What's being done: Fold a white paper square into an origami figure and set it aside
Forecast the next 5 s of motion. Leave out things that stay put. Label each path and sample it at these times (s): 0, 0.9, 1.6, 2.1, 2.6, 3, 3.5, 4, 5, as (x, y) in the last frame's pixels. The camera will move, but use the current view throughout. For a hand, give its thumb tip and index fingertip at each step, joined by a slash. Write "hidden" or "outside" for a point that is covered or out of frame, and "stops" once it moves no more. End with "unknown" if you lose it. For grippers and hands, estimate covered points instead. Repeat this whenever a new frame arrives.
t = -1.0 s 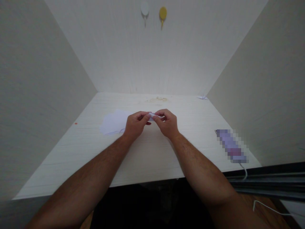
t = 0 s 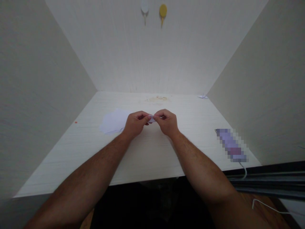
folded white origami paper: (152, 118) (149, 117) (148, 115) (145, 115) (144, 114) (146, 115) (149, 117) (148, 117) (150, 119)
left hand: (152, 117)/(151, 118) (152, 119)/(149, 117) (151, 117)/(148, 116) (148, 118)/(148, 118) (147, 118)/(148, 118) (148, 117)/(149, 117) (149, 117)/(149, 117) (150, 116)/(149, 116) (148, 116)/(149, 112)
right hand: (154, 116)/(156, 118) (152, 117)/(154, 118) (152, 119)/(153, 117) (148, 122)/(149, 117) (149, 123)/(150, 117) (149, 122)/(150, 117) (152, 121)/(152, 116) (150, 121)/(151, 118) (153, 120)/(153, 118)

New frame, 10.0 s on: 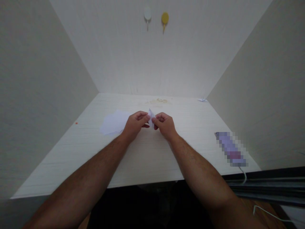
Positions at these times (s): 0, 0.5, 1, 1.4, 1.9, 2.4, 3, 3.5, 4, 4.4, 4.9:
left hand: (151, 117)/(149, 118) (152, 118)/(150, 121) (152, 119)/(149, 122) (152, 120)/(149, 122) (152, 120)/(148, 123) (152, 120)/(147, 123) (154, 120)/(151, 124) (154, 120)/(151, 124) (154, 122)/(151, 125) (154, 123)/(151, 125) (152, 117)/(148, 120)
right hand: (151, 119)/(155, 121) (150, 120)/(154, 123) (151, 119)/(156, 122) (152, 119)/(157, 122) (153, 118)/(158, 120) (155, 117)/(159, 121) (151, 119)/(156, 122) (152, 118)/(156, 120) (156, 116)/(158, 121) (157, 115)/(158, 121) (150, 120)/(155, 124)

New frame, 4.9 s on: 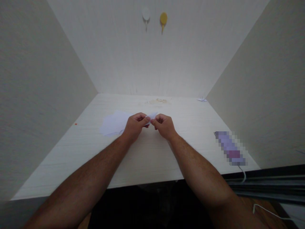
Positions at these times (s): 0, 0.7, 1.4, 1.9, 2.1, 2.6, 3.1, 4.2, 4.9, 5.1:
right hand: (150, 120)/(155, 124) (152, 121)/(156, 125) (152, 120)/(155, 122) (152, 119)/(157, 122) (153, 119)/(157, 121) (153, 119)/(159, 115) (151, 121)/(154, 120) stops

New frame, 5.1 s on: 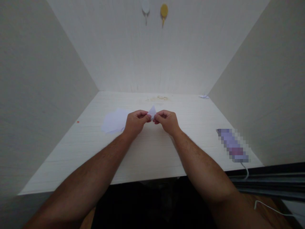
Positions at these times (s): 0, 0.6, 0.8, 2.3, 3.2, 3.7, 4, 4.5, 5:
left hand: (152, 116)/(150, 115) (153, 117)/(151, 117) (153, 117)/(151, 117) (151, 116)/(150, 118) (152, 115)/(150, 117) (153, 116)/(151, 117) (153, 117)/(149, 116) (153, 117)/(149, 116) (152, 116)/(148, 106)

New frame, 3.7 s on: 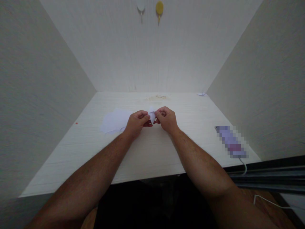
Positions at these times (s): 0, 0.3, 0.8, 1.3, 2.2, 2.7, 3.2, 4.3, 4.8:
left hand: (152, 116)/(150, 116) (152, 116)/(148, 116) (151, 116)/(147, 116) (150, 115)/(147, 105) (152, 116)/(150, 111) (153, 119)/(150, 111) (153, 118)/(150, 110) (150, 118)/(150, 110) (153, 119)/(151, 115)
right hand: (155, 112)/(157, 114) (154, 113)/(158, 114) (151, 117)/(156, 114) (154, 116)/(158, 115) (151, 118)/(151, 117) (149, 118)/(151, 117) (149, 118)/(152, 117) (154, 116)/(154, 117) (155, 115)/(155, 117)

